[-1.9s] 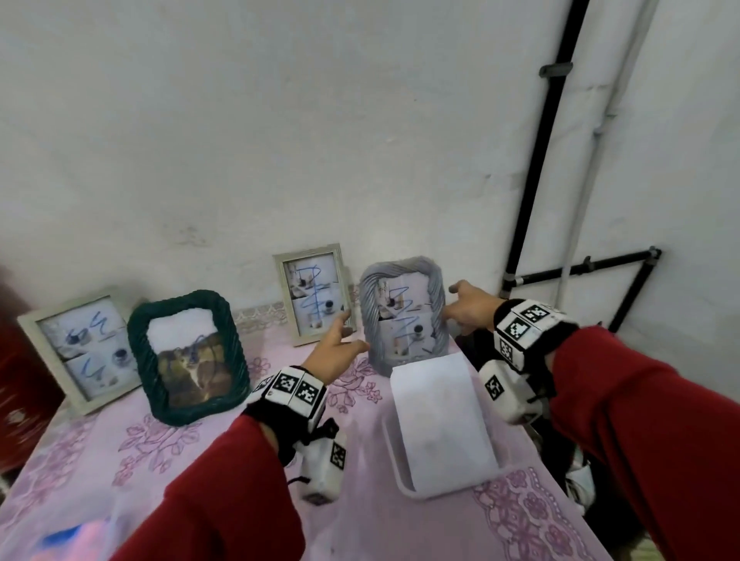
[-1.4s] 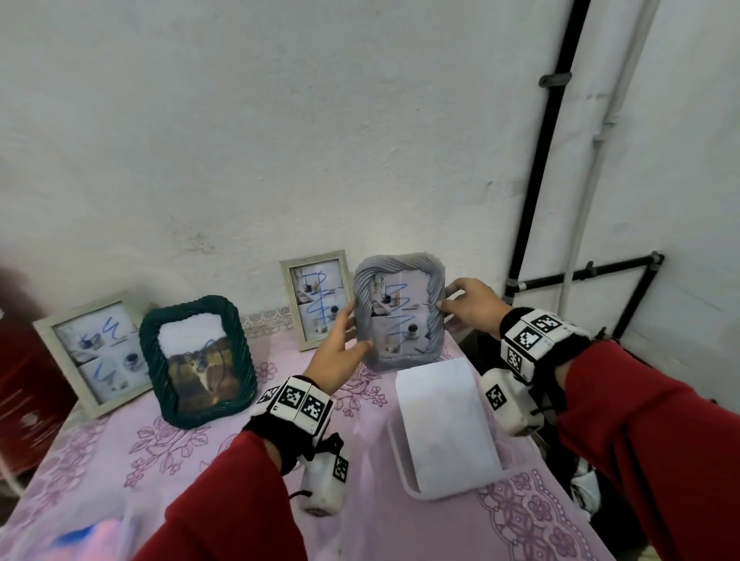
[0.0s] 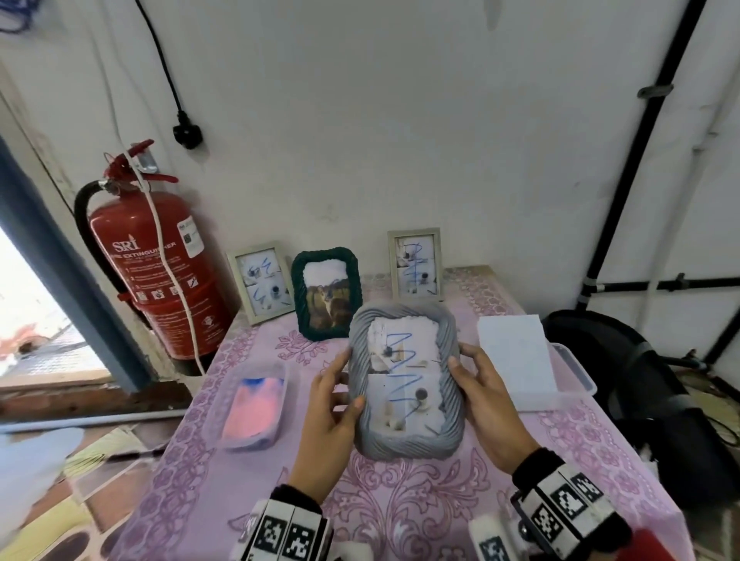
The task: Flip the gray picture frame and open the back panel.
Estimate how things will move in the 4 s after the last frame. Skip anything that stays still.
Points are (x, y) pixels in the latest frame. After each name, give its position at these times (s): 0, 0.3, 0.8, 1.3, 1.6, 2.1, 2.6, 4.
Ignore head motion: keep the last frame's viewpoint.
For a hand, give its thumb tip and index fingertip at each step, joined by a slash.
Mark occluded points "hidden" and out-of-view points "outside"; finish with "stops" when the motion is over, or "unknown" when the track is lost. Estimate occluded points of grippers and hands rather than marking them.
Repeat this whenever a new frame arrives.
gray picture frame: (406, 379) (406, 384) (405, 374) (390, 357) (381, 363) (385, 388) (388, 429) (388, 430)
brown back panel: hidden hidden hidden hidden (383, 365) (384, 389) (388, 428) (388, 429)
left hand: (359, 397)/(351, 349) (359, 402)/(351, 358) (408, 397)/(403, 361) (404, 393)/(387, 348) (346, 378)/(342, 342) (338, 405)/(337, 379) (345, 448)/(339, 424) (349, 468)/(337, 427)
right hand: (450, 357)/(445, 347) (448, 360)/(442, 352) (439, 357)/(436, 346) (436, 340)/(405, 344) (420, 364)/(413, 343) (432, 403)/(423, 381) (431, 440)/(425, 417) (435, 462)/(430, 412)

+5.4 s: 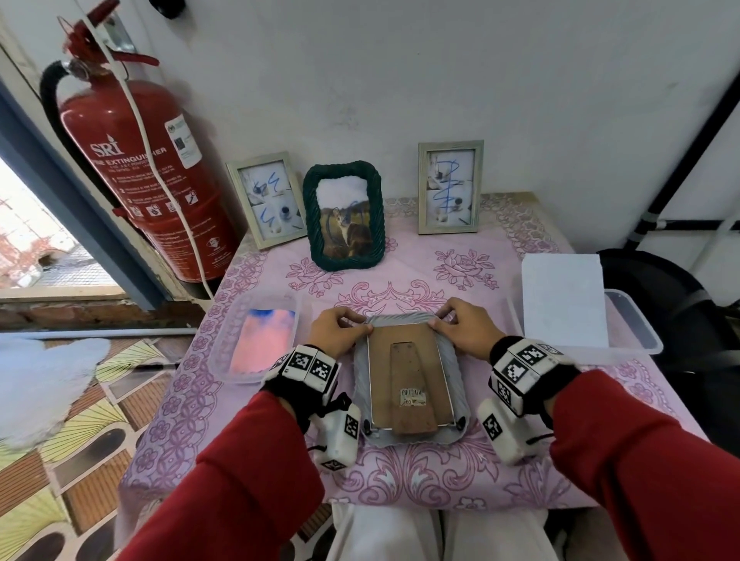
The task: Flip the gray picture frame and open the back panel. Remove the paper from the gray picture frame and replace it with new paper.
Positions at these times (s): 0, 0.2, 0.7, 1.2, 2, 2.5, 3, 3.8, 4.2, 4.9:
brown back panel: (409, 376) (409, 376) (409, 377) (409, 377) (409, 382) (402, 374) (349, 378) (309, 383) stops
small plastic tub with pink cloth: (260, 339) (260, 339) (260, 339) (260, 339) (260, 339) (260, 339) (260, 339) (260, 339) (252, 336) (236, 333)
left hand: (371, 326)/(364, 324) (370, 325)/(364, 324) (364, 328)/(363, 322) (352, 328)/(357, 317) (413, 402)/(386, 395) (399, 394)/(378, 386) (347, 391)/(317, 357) (305, 401)/(283, 378) (270, 357)/(269, 336) (260, 348)/(264, 331)
right hand: (429, 318)/(438, 317) (430, 320)/(437, 318) (435, 322)/(437, 318) (442, 324)/(439, 312) (444, 382)/(437, 336) (444, 378)/(438, 338) (444, 381)/(439, 344) stops

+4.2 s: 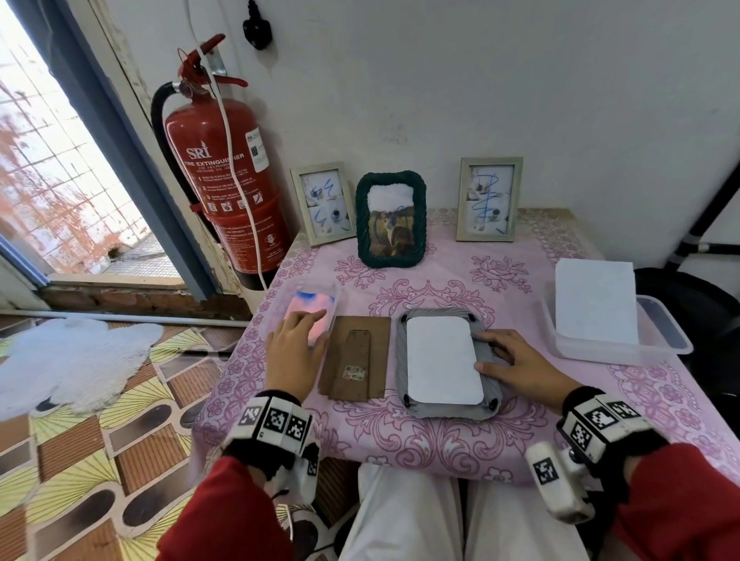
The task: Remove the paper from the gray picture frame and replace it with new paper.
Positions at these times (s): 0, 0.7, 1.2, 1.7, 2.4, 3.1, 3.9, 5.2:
printed paper with white back: (443, 360) (443, 360) (443, 359) (438, 357) (416, 351) (418, 337) (515, 345) (569, 368)
small plastic tub with pink cloth: (306, 315) (294, 310) (288, 316) stops
left hand: (324, 330)/(323, 313) (316, 322)/(319, 309) (419, 353)/(402, 354) (407, 350)/(394, 356) (388, 337)/(388, 327) (389, 327)/(383, 316) (492, 332)/(477, 319) (563, 299)/(561, 289)
right hand: (478, 366)/(473, 336) (478, 366)/(473, 336) (477, 367)/(473, 335) (477, 367)/(474, 337) (477, 367)/(474, 338) (476, 364)/(466, 335) (602, 345)/(591, 336) (631, 321)/(632, 297)

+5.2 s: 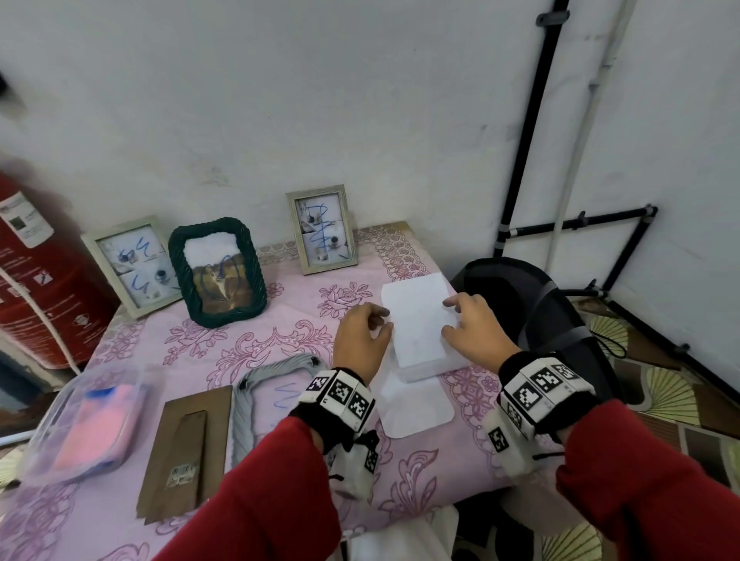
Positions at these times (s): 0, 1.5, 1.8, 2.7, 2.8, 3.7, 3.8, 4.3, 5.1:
gray picture frame: (281, 411) (281, 411) (281, 411) (281, 411) (287, 426) stops
white rounded paper sheet: (421, 320) (374, 282) (316, 300) (292, 414) (289, 418) stops
left hand: (387, 324)/(385, 314) (331, 280)/(324, 267) (285, 318)/(271, 275) (257, 423)/(251, 395) (256, 426)/(250, 399) (256, 433)/(245, 410) (255, 434)/(246, 410) (212, 441)/(189, 420) (197, 435)/(163, 427)
right hand: (447, 329)/(446, 304) (407, 282)/(409, 258) (357, 303)/(357, 281) (322, 407)/(318, 382) (321, 412)/(317, 385) stops

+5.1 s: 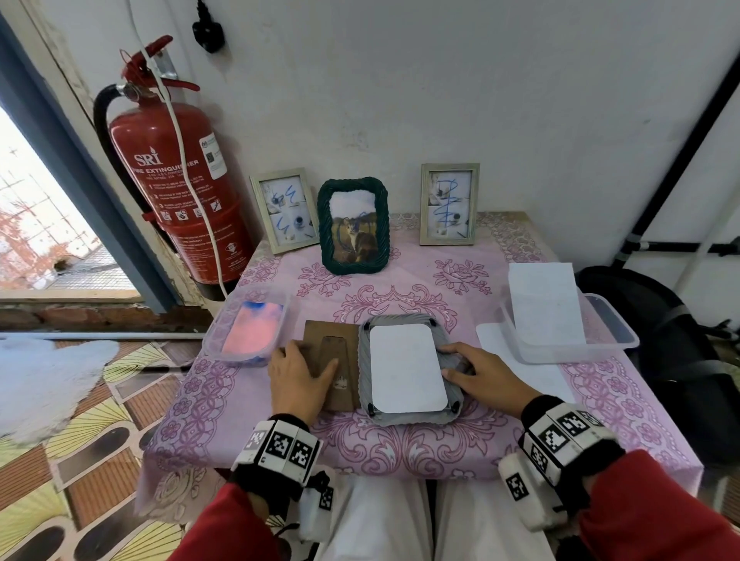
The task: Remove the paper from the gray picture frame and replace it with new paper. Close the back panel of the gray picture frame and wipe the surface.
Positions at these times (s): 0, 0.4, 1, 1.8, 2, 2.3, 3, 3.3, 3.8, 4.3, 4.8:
brown back panel: (330, 364) (332, 350) (341, 322) (408, 364) stops
left hand: (333, 356)/(304, 343) (313, 328)/(302, 310) (320, 313)/(310, 292) (383, 353)/(371, 336) (384, 353)/(372, 337) (381, 362)/(365, 340) (384, 374)/(368, 350) (378, 365)/(363, 344) (383, 359)/(359, 326) (384, 359)/(363, 327) (393, 357)/(369, 330)
right hand: (442, 368)/(437, 347) (443, 369)/(437, 347) (443, 369)/(436, 347) (441, 366)/(436, 347) (439, 369)/(435, 347) (438, 372)/(435, 347) (435, 373)/(433, 345) (437, 362)/(435, 340) (427, 358)/(436, 323) stops

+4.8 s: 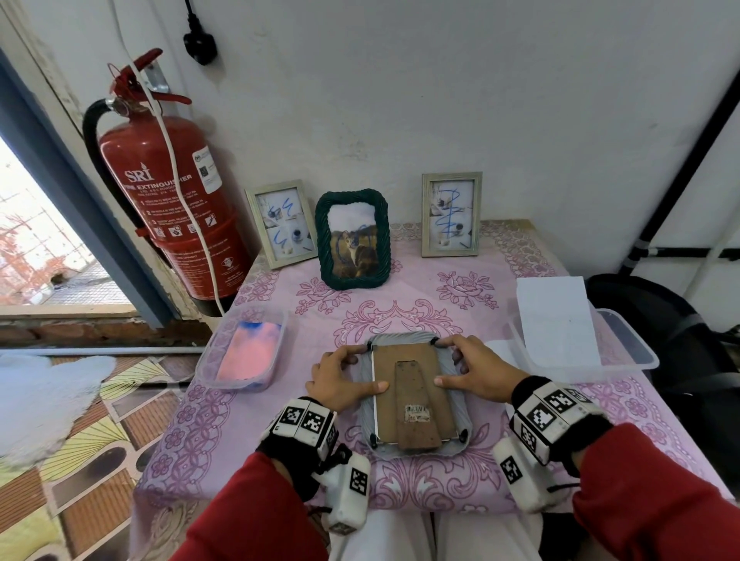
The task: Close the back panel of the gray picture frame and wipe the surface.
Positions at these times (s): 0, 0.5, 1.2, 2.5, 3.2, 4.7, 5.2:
left hand: (397, 384)/(372, 350) (396, 386)/(375, 347) (401, 383)/(373, 338) (381, 379)/(366, 345) (376, 428)/(377, 415) (383, 447)/(381, 440) (375, 448)/(379, 440)
right hand: (434, 380)/(436, 342) (433, 380)/(436, 341) (432, 379)/(426, 334) (434, 375)/(440, 335) (454, 435)/(450, 410) (460, 441)/(462, 422) (459, 444)/(468, 429)

